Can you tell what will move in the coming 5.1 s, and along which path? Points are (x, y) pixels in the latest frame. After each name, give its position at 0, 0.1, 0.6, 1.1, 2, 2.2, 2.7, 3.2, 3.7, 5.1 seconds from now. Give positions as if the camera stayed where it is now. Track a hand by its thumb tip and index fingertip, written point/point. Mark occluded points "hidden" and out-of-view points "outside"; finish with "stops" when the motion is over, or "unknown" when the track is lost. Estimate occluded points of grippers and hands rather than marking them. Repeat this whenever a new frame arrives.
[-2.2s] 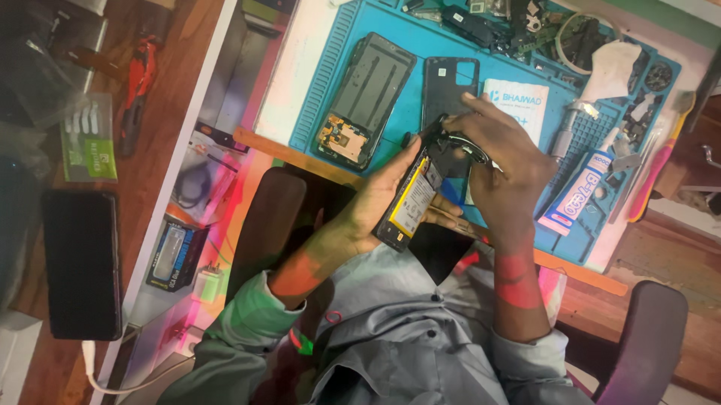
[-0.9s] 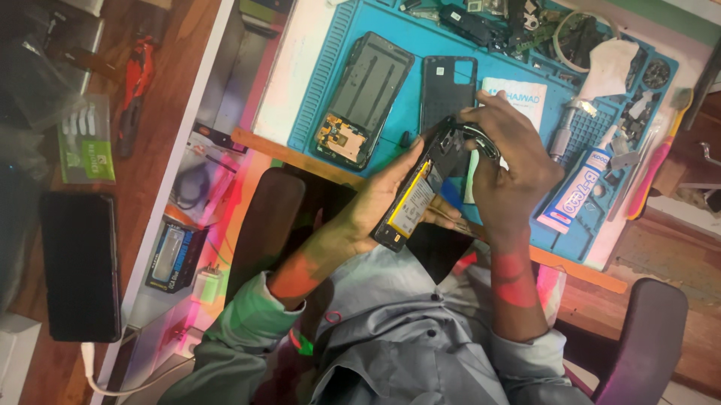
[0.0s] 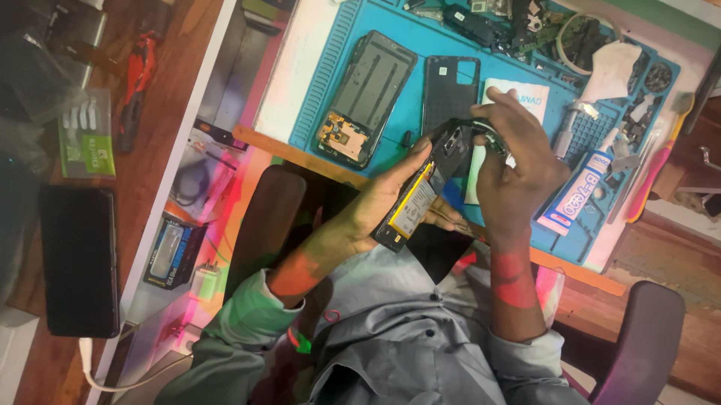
black smartphone with yellow-edged battery: (419, 188) (419, 186) (418, 186) (420, 185) (440, 183) (440, 186) (440, 187) (442, 186) (442, 187) (335, 128)
small black and red tool with wires: (493, 137) (491, 136) (479, 146) (492, 138) (527, 144) (521, 159) (501, 156) (502, 160) (501, 160) (363, 119)
left hand: (418, 146)/(454, 140) (417, 145)/(458, 149) (415, 141)/(458, 167) (417, 144)/(455, 134) (449, 196)/(444, 110) (448, 191)/(452, 121) (455, 199)/(455, 125) (453, 203)/(457, 128) (459, 201)/(459, 123) (344, 133)/(357, 105)
right hand: (489, 135)/(481, 108) (487, 135)/(484, 106) (482, 143)/(469, 119) (497, 154)/(485, 117) (518, 142)/(535, 105) (518, 158)/(513, 123) (502, 151)/(498, 117) (499, 151)/(501, 120) (503, 156)/(502, 121) (480, 132)/(486, 112)

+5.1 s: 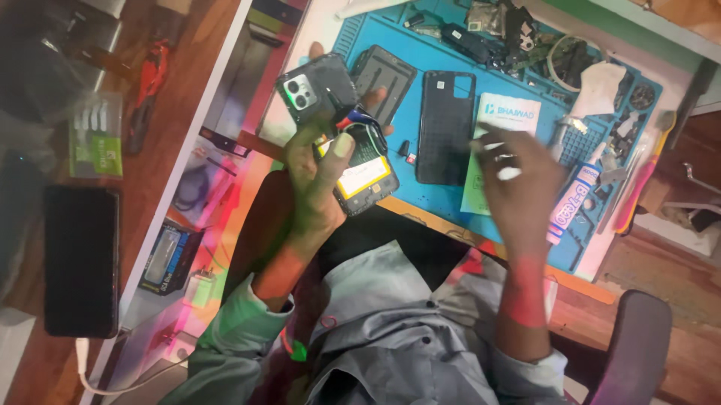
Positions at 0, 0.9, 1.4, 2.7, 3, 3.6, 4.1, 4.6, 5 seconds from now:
black smartphone with yellow-edged battery: (337, 135) (400, 166) (404, 168) (414, 179) (428, 176) (384, 137) (388, 142) (380, 139) (382, 139)
black phone back cover: (445, 127) (445, 127) (445, 127) (445, 127) (445, 127) (445, 127) (456, 121) (479, 131) (532, 138)
small black and red tool with wires: (364, 127) (440, 202) (443, 207) (459, 211) (480, 212) (558, 177) (567, 162) stops
left hand: (346, 140)/(359, 114) (434, 211)/(425, 191) (437, 212)/(428, 197) (448, 216)/(436, 202) (464, 216)/(448, 201) (350, 103)/(349, 29) (325, 94)/(375, 47) (316, 92)/(368, 48) (315, 92)/(359, 42)
right hand: (475, 143)/(481, 124) (473, 149)/(470, 130) (479, 148)/(474, 128) (452, 214)/(480, 143) (482, 205)/(494, 149) (555, 164)/(575, 105) (431, 158)/(486, 102) (457, 148)/(519, 88) (545, 133)/(532, 103)

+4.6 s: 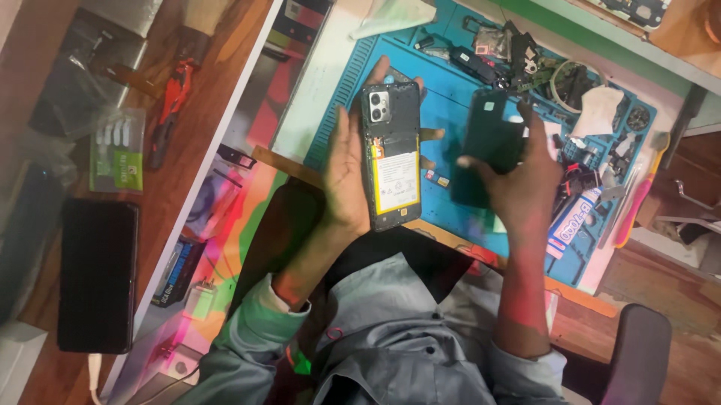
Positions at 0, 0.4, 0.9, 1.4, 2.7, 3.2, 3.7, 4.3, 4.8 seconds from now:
black smartphone with yellow-edged battery: (392, 155) (393, 155) (393, 158) (397, 159) (411, 164) (415, 166) (417, 168) (418, 172) (420, 176)
black phone back cover: (489, 150) (544, 159) (520, 190) (513, 209) (423, 165) (417, 169) (418, 171) (418, 175) (421, 179)
left hand: (332, 109)/(381, 68) (329, 109)/(371, 62) (332, 110)/(380, 72) (341, 113)/(384, 72) (369, 127)/(401, 81) (372, 132)/(406, 81) (379, 140)/(409, 86) (382, 144)/(414, 90) (400, 152)/(418, 82)
right hand: (462, 164)/(521, 107) (550, 152)/(536, 123) (515, 220)/(518, 138) (496, 191)/(533, 121) (395, 185)/(442, 122) (388, 192)/(435, 124) (386, 198)/(437, 128) (389, 200)/(437, 132) (402, 196)/(437, 137)

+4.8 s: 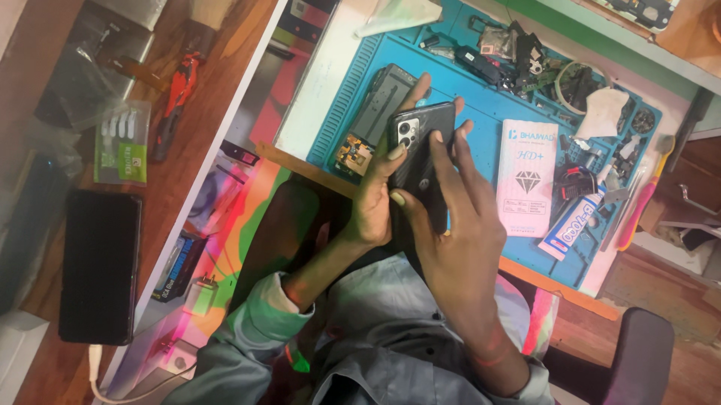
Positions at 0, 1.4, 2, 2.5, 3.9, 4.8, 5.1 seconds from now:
black smartphone with yellow-edged battery: (422, 174) (530, 199) (526, 188) (503, 183) (493, 172) (449, 186) (465, 197)
black phone back cover: (424, 174) (529, 201) (525, 190) (503, 185) (493, 172) (449, 186) (465, 198)
left hand: (403, 149)/(423, 80) (502, 157)/(502, 185) (514, 148)/(527, 130) (481, 138)/(496, 126) (469, 163)/(473, 139) (449, 137)/(452, 143) (477, 154)/(467, 158)
right hand: (404, 195)/(440, 136) (582, 177)/(579, 160) (566, 157)/(563, 149) (550, 145)/(533, 130) (516, 168)/(521, 135) (475, 179)/(478, 149) (499, 154)/(491, 147)

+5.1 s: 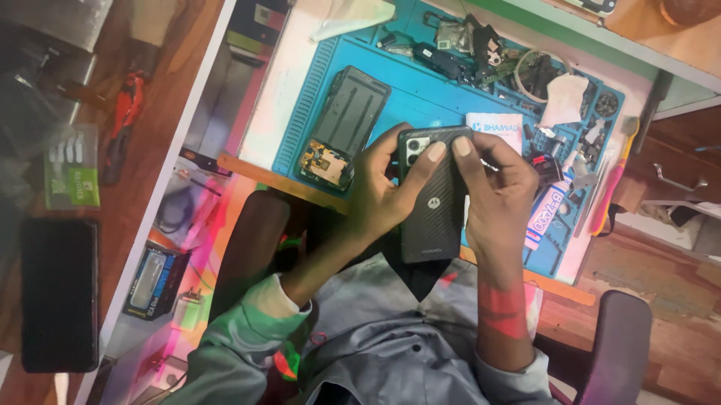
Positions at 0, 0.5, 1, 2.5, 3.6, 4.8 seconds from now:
black smartphone with yellow-edged battery: (434, 194) (445, 196) (449, 196) (448, 201) (450, 190) (444, 159)
black phone back cover: (434, 195) (445, 197) (449, 197) (448, 201) (450, 190) (446, 159)
left hand: (439, 151)/(432, 155) (424, 147)/(431, 154) (429, 152)/(439, 158) (417, 135)/(433, 155) (426, 159)/(442, 121) (429, 177)/(439, 127)
right hand: (464, 149)/(457, 142) (460, 154)/(470, 144) (464, 146)/(473, 147) (491, 144)/(469, 144) (496, 161)/(484, 123) (475, 162)/(455, 137)

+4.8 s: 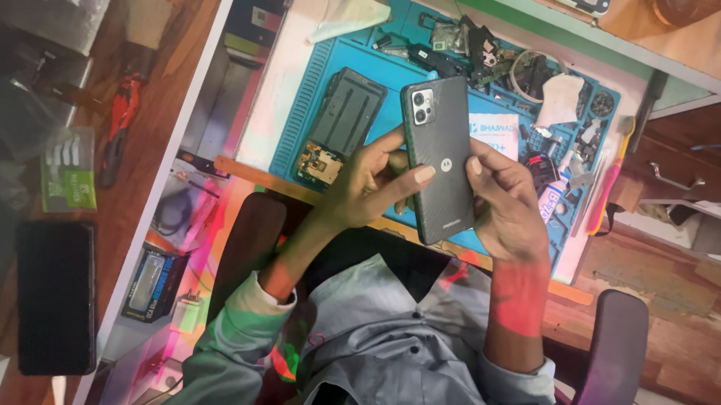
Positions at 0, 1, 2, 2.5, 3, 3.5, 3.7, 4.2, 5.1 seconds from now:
black smartphone with yellow-edged battery: (440, 160) (453, 150) (385, 149) (372, 149) (384, 162) (395, 151) (392, 148) (414, 150) (428, 213)
black phone back cover: (443, 160) (453, 150) (384, 149) (370, 150) (382, 164) (393, 156) (391, 152) (414, 152) (428, 213)
left hand: (425, 177)/(436, 127) (423, 158)/(434, 113) (392, 137)/(398, 101) (377, 145)/(378, 105) (387, 176)/(378, 154) (372, 151)/(367, 122) (372, 154)/(363, 124) (362, 129)/(340, 89) (430, 176)/(445, 164)
right hand: (471, 162)/(451, 137) (474, 160)/(469, 127) (422, 197)/(425, 154) (414, 194)/(423, 163) (426, 193)/(439, 177) (448, 181)/(453, 162) (445, 173)/(448, 157) (485, 161)/(471, 170) (505, 190)/(483, 179)

